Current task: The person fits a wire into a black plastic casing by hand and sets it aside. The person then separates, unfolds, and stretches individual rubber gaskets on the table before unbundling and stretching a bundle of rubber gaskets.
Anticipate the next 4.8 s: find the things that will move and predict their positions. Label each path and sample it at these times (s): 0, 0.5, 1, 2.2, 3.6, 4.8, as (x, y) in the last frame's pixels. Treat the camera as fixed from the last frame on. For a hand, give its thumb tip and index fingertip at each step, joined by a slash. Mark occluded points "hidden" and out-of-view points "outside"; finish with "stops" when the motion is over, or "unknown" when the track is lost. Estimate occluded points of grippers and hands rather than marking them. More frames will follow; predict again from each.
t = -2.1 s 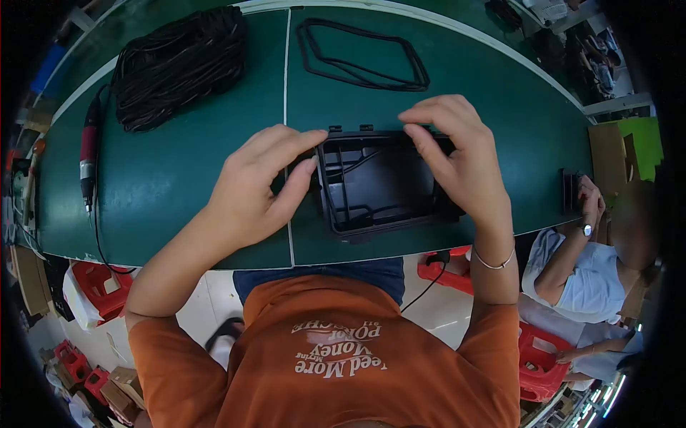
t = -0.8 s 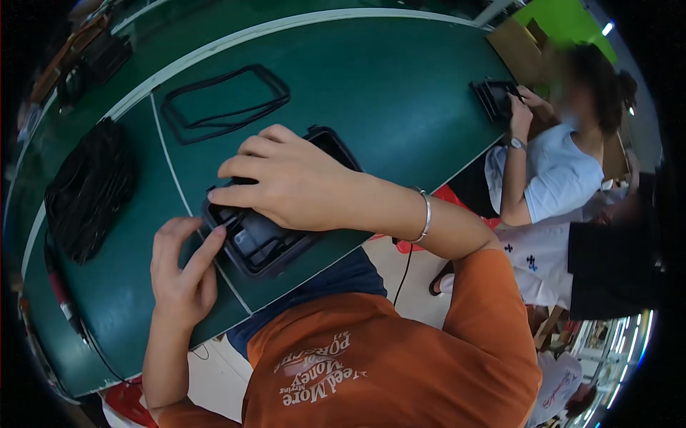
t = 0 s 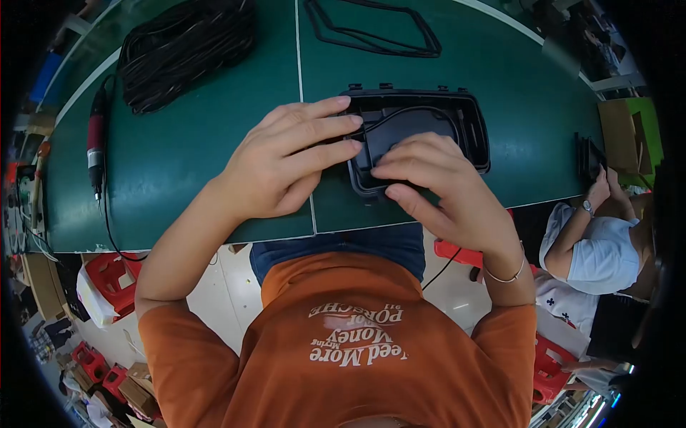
black plastic casing: (416, 141) (415, 141) (417, 142) (378, 137) (392, 144) (388, 146)
black rubber gasket: (416, 141) (415, 141) (417, 142) (377, 135) (393, 143) (388, 146)
left hand: (313, 160)/(353, 144) (315, 163)/(353, 152) (333, 193)/(355, 180) (333, 200)/(372, 185) (384, 205)/(423, 184) (396, 212)/(438, 193)
right hand: (400, 189)/(388, 171) (385, 198)/(383, 186) (392, 204)/(390, 192) (428, 192)/(421, 181) (452, 203)/(450, 191) (466, 207)/(456, 198)

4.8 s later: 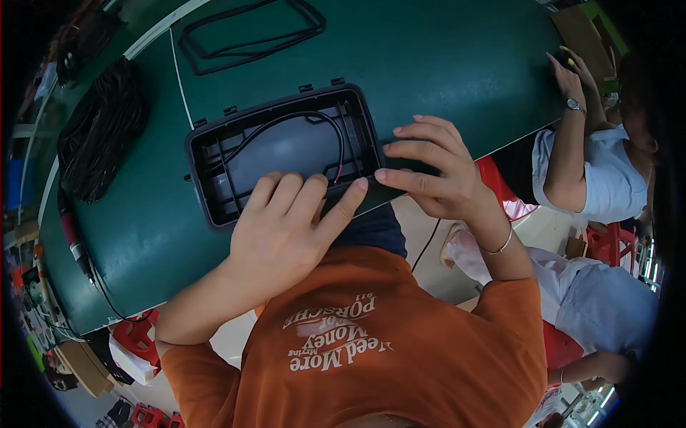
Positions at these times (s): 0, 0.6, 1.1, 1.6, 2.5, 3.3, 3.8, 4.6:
left hand: (317, 217)/(354, 183) (319, 212)/(331, 171) (321, 210)/(359, 178) (338, 205)/(375, 173) (356, 205)/(375, 177) (363, 211)/(374, 191) (229, 132)/(233, 99) (202, 121)/(214, 99)
right hand: (404, 181)/(382, 178) (396, 193)/(365, 183) (411, 177)/(386, 165) (414, 162)/(378, 153) (395, 122)/(363, 99) (393, 107)/(352, 89) (336, 81)/(323, 84) (304, 78)/(305, 88)

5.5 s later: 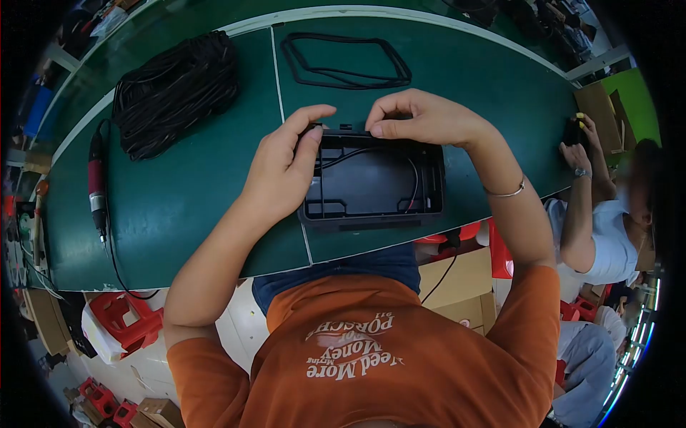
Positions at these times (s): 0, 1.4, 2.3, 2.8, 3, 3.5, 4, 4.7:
black plastic casing: (371, 179) (372, 177) (375, 183) (374, 184) (372, 186) (370, 188) (374, 183) (313, 3)
black rubber gasket: (371, 175) (370, 173) (374, 180) (375, 182) (374, 184) (372, 189) (377, 181) outside
left hand: (317, 131)/(330, 111) (293, 112)/(308, 102) (319, 127)/(323, 111) (325, 131)/(327, 117) (320, 130)/(325, 116) (313, 129)/(318, 117) (315, 126)/(322, 122) outside
right hand: (373, 134)/(376, 138) (333, 134)/(341, 139) (344, 140)/(346, 145) (357, 143)/(364, 146) (383, 143)/(381, 146) (410, 143)/(390, 138) (444, 153)/(411, 126) (443, 57)/(431, 51)

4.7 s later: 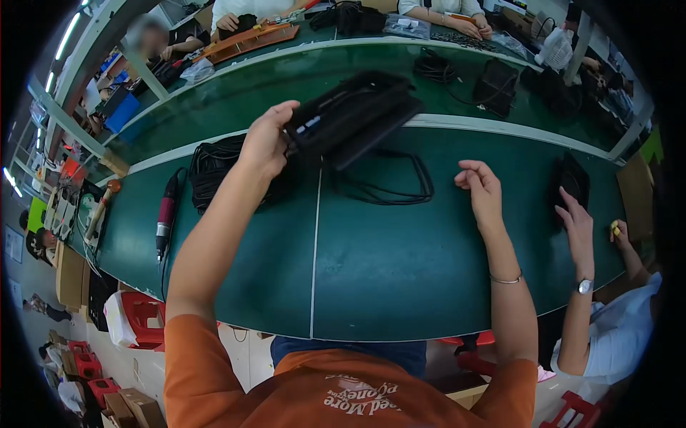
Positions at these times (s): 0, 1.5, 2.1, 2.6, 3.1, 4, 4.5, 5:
black plastic casing: (354, 118) (309, 73) hidden hidden hidden hidden hidden hidden
black rubber gasket: (384, 178) (385, 170) (436, 118) (386, 263) (372, 258) (368, 237) (369, 233) (380, 232)
left hand: (288, 108)/(298, 103) (331, 240)/(337, 218) (329, 236)/(334, 214) (360, 211)/(372, 218) (322, 207)/(338, 202) (326, 198)/(335, 198) (379, 201)/(386, 203) (314, 218)/(323, 219)
right hand: (469, 169)/(459, 163) (348, 179)/(352, 175) (452, 75)/(441, 75) (338, 288)/(344, 282) (362, 238)/(360, 232) (411, 210)/(410, 213) (412, 201)/(410, 201) (426, 198)/(424, 197)

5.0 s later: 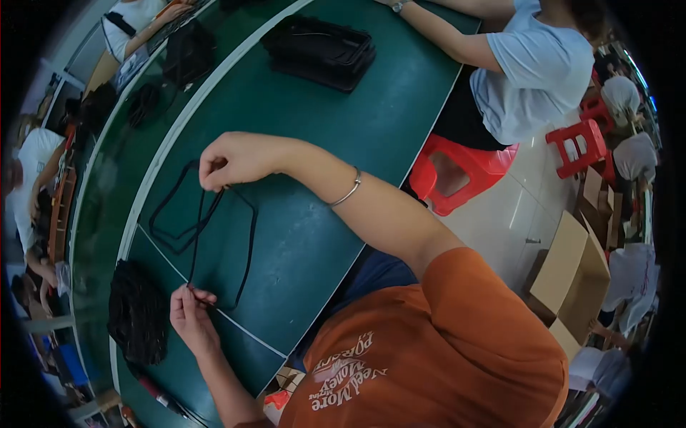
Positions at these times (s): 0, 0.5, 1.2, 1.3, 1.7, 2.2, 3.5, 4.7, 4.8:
black rubber gasket: (223, 246) (229, 251) (258, 378) (272, 376) (249, 376) (278, 336) (252, 254) (237, 269) (241, 268)
black plastic casing: (319, 52) (323, 49) (270, 241) (257, 250) (262, 253) (262, 253) (262, 253) (251, 266) (255, 264)
left hand: (183, 292)/(190, 285) (189, 283)/(195, 276) (205, 407)/(206, 391) (210, 405)/(210, 387) (163, 328)/(167, 308) (212, 374)/(211, 363) (197, 286)/(199, 282) (211, 304)/(204, 291) (211, 304)/(207, 293)
right hand: (210, 189)/(211, 189) (281, 52)/(281, 40) (327, 238)/(309, 243) (309, 253)/(294, 252) (278, 367)/(259, 365) (353, 271)/(344, 260) (264, 175)/(274, 173) (195, 269)/(200, 257) (200, 271)/(207, 261)

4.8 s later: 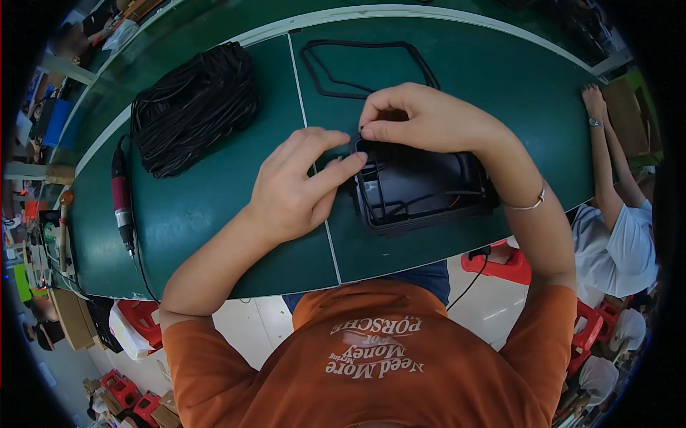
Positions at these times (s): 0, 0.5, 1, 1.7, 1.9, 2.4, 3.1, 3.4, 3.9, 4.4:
black rubber gasket: (420, 171) (424, 174) (427, 177) (422, 191) (427, 182) (426, 182) (422, 179) (419, 180) (405, 174) (414, 174)
black plastic casing: (421, 180) (427, 181) (428, 182) (414, 193) (426, 180) (426, 180) (426, 176) (425, 176) (411, 169) (411, 173)
left hand: (334, 171)/(359, 158) (337, 200)/(366, 184) (352, 223)/(374, 208) (358, 227)/(368, 206) (360, 223)/(372, 196) (360, 223)/(371, 202) (361, 227)/(370, 208) (374, 235)/(379, 225) (361, 229)/(382, 220) (367, 229)/(399, 218)
right hand: (369, 132)/(372, 130) (355, 139)/(360, 145) (358, 136)/(364, 142) (418, 141)/(413, 138) (419, 223)/(415, 212) (407, 226)/(410, 215) (404, 229)/(403, 219) (412, 230)/(407, 220) (438, 216)/(435, 206) (459, 214)/(460, 202)

